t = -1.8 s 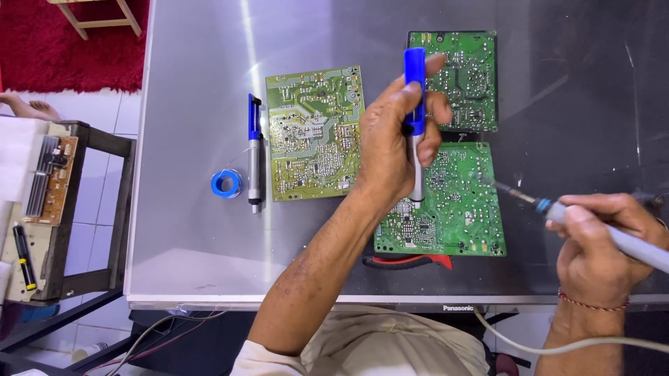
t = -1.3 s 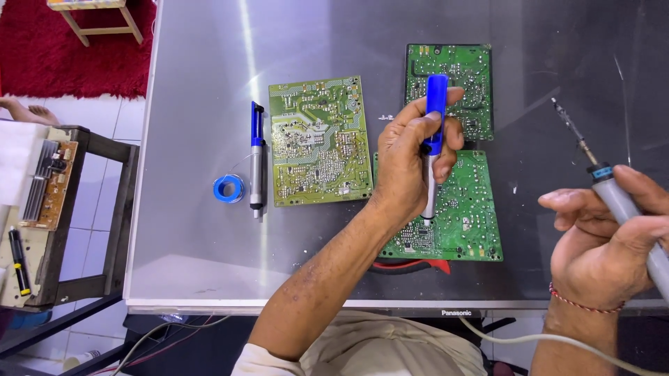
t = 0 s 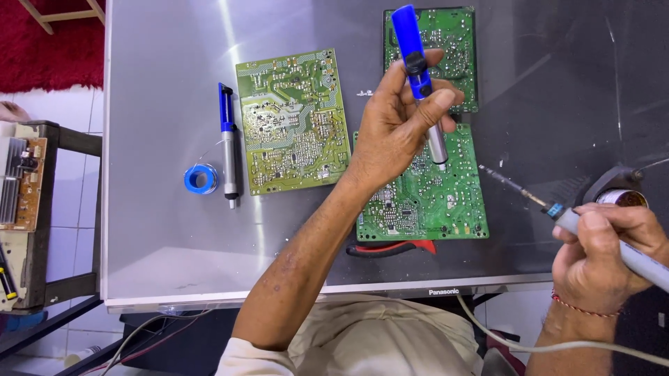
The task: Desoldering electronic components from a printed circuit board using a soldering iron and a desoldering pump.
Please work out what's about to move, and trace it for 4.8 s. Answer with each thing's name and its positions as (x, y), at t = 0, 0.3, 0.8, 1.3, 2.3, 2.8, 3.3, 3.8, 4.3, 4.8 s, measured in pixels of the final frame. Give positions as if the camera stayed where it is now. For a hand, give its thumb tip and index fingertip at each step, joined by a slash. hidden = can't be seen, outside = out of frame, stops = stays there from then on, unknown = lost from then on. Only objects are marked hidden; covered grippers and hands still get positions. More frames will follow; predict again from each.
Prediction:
blue and silver desoldering pump: (422, 92) (425, 96) (422, 95) (424, 97) (423, 98) (425, 100) (398, 83) (420, 97) (404, 87) (385, 108)
gray-handled soldering iron: (591, 233) (575, 222) (552, 212) stops
left hand: (444, 97)/(440, 56) (442, 98)/(441, 64) (444, 102)/(438, 66) (447, 104)/(439, 66) (445, 104)/(437, 67) (448, 106)/(440, 72) (411, 77)/(417, 54) (438, 94)/(439, 71) (421, 83)/(420, 56) (366, 81)/(403, 123)
right hand: (588, 217)/(588, 219) (558, 199)/(557, 203) (531, 187)/(530, 193) stops

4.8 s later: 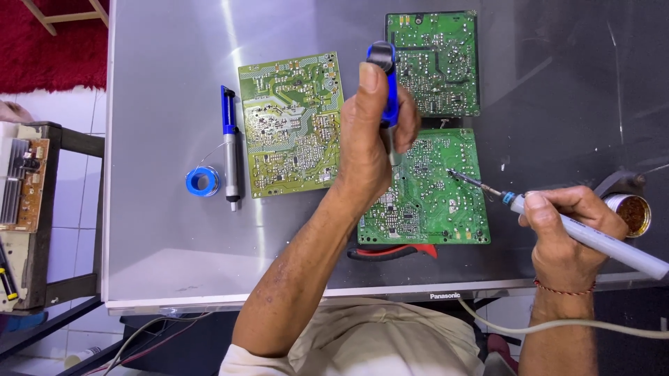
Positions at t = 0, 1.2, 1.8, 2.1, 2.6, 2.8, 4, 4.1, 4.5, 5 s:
blue and silver desoldering pump: (388, 112) (369, 101) (408, 105) (388, 117) (387, 110) (398, 99) (423, 100) (421, 100) (393, 82) (404, 91)
left hand: (370, 85)/(406, 127) (353, 66)/(387, 53) (419, 87)/(427, 87) (383, 77)/(412, 80) (380, 77)/(406, 51) (420, 92)/(407, 45) (443, 108)/(437, 78) (443, 107)/(438, 79) (400, 78)/(407, 58) (414, 83)/(426, 65)
right hand: (533, 194)/(532, 200) (534, 196)/(531, 198) (532, 195)/(532, 198) (533, 196)/(532, 199) (533, 196)/(531, 201) (533, 195)/(532, 200) (535, 197)/(534, 197) (536, 197)/(537, 197) (543, 205)/(543, 202) (535, 200)/(535, 201)

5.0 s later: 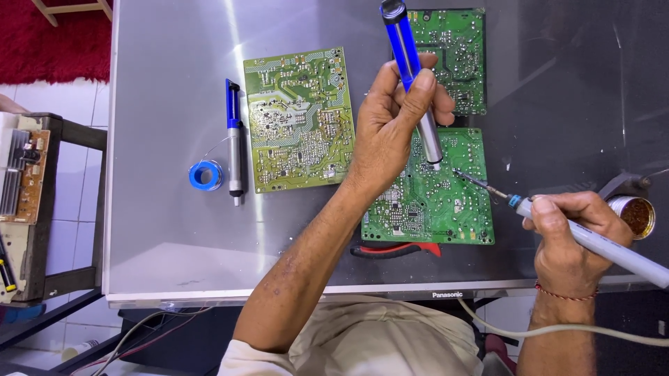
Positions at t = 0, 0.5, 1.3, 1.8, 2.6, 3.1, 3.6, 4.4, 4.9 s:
blue and silver desoldering pump: (414, 87) (414, 86) (420, 89) (420, 90) (425, 95) stops
left hand: (425, 79)/(437, 60) (427, 83)/(437, 63) (433, 87)/(441, 66) (433, 89)/(440, 66) (437, 93)/(444, 75) (440, 96)/(445, 79) stops

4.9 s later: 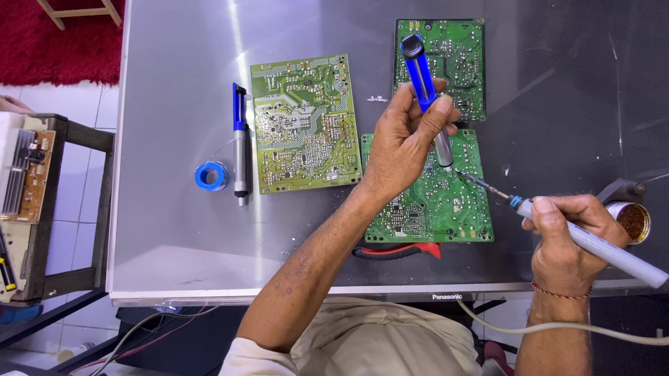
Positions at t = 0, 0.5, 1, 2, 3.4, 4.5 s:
blue and silver desoldering pump: (429, 103) (429, 104) (425, 103) (372, 91) (439, 88) (395, 91)
left hand: (443, 106)/(445, 88) (444, 105)/(447, 89) (441, 103)/(444, 85) (336, 42)/(395, 118) (462, 81)/(449, 36) (406, 61)/(412, 15)

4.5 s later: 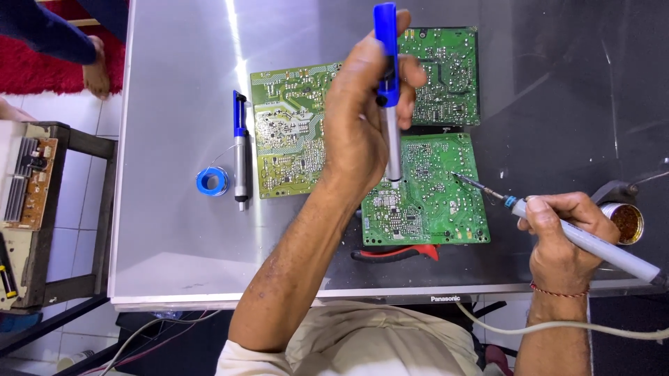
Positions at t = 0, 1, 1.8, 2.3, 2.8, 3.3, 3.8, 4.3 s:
blue and silver desoldering pump: (389, 98) (383, 104) (432, 98) (444, 99) (445, 101) (432, 99) (377, 98) (382, 116)
left hand: (399, 69)/(403, 26) (377, 76)/(377, 33) (454, 97)/(437, 38) (466, 89)/(456, 47) (467, 91)/(458, 52) (448, 78)/(438, 49) (394, 82)/(388, 50) (398, 103)/(397, 77)

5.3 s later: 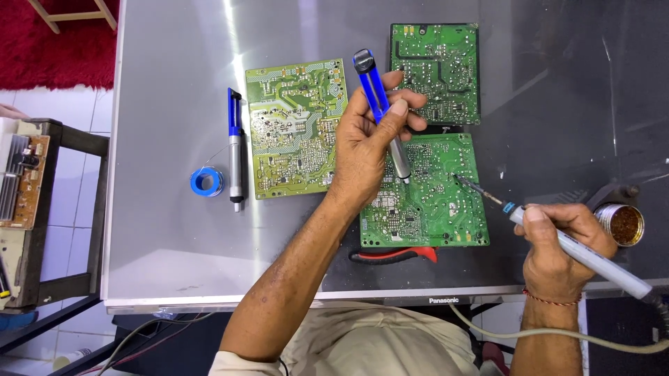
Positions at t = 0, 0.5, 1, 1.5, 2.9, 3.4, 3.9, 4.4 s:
blue and silver desoldering pump: (384, 117) (383, 118) (387, 99) (470, 76) (451, 68) (448, 74) (455, 76) (453, 79)
gray-handled soldering iron: (551, 234) (551, 234) (579, 240) (574, 229) (562, 222) stops
left hand: (401, 105)/(400, 79) (400, 105)/(400, 79) (393, 78)/(402, 53) (502, 58)/(503, 30) (455, 14)/outside (451, 30)/outside (460, 44)/outside (457, 48)/(466, 5)
right hand: (532, 209)/(533, 210) (535, 209)/(537, 209) (568, 217)/(563, 220) (557, 204)/(555, 207) (548, 198)/(547, 204) stops

